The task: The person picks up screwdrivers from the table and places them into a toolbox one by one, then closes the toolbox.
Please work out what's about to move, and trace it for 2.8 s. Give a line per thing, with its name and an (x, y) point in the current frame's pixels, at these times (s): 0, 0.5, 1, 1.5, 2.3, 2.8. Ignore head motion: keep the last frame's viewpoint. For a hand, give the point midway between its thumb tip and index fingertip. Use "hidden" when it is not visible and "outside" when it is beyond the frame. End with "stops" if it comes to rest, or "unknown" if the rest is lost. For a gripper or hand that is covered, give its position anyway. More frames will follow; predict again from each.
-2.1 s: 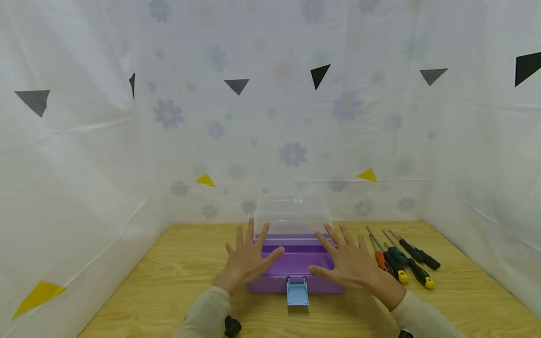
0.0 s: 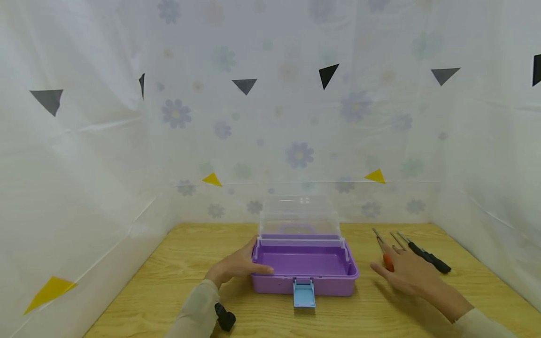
right hand: (377, 253) (390, 278) (398, 276) (395, 274) (396, 264) (401, 260)

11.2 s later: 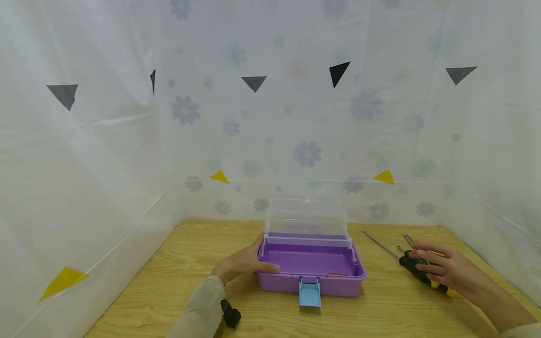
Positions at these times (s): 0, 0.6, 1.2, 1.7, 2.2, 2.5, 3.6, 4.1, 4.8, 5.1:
right hand: (420, 248) (429, 254) (424, 251) (424, 251) (415, 257) (413, 260) (411, 261) (410, 264) (419, 259) (419, 258)

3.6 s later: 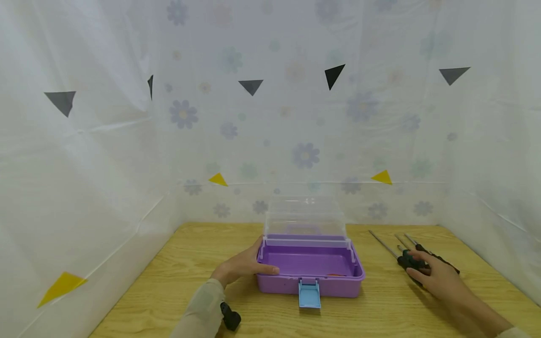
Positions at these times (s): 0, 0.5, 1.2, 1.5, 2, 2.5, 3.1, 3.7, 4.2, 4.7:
long black screwdriver with yellow cap: (401, 261) (400, 261) (401, 260) (400, 258) (402, 256) (404, 251) (407, 246) (399, 240) (384, 239) (366, 242)
right hand: (410, 260) (409, 263) (418, 258) (418, 257) (428, 254) (434, 251) (439, 245) (430, 237) (413, 233) (393, 234)

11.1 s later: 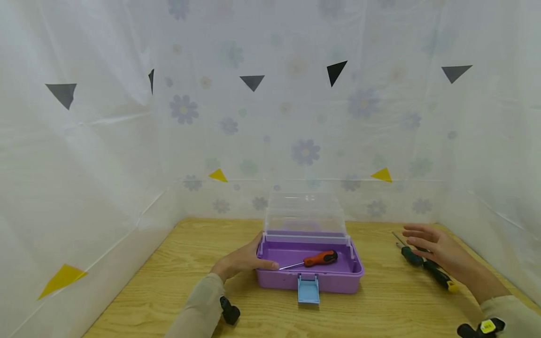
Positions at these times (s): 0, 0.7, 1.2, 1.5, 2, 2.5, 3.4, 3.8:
stubby green screwdriver: (410, 254) (410, 254) (410, 254) (409, 253) (409, 252) (408, 251) (406, 248) (402, 245)
right hand: (409, 232) (407, 239) (406, 246) (406, 249) (407, 248) (407, 246) (408, 242) (403, 238)

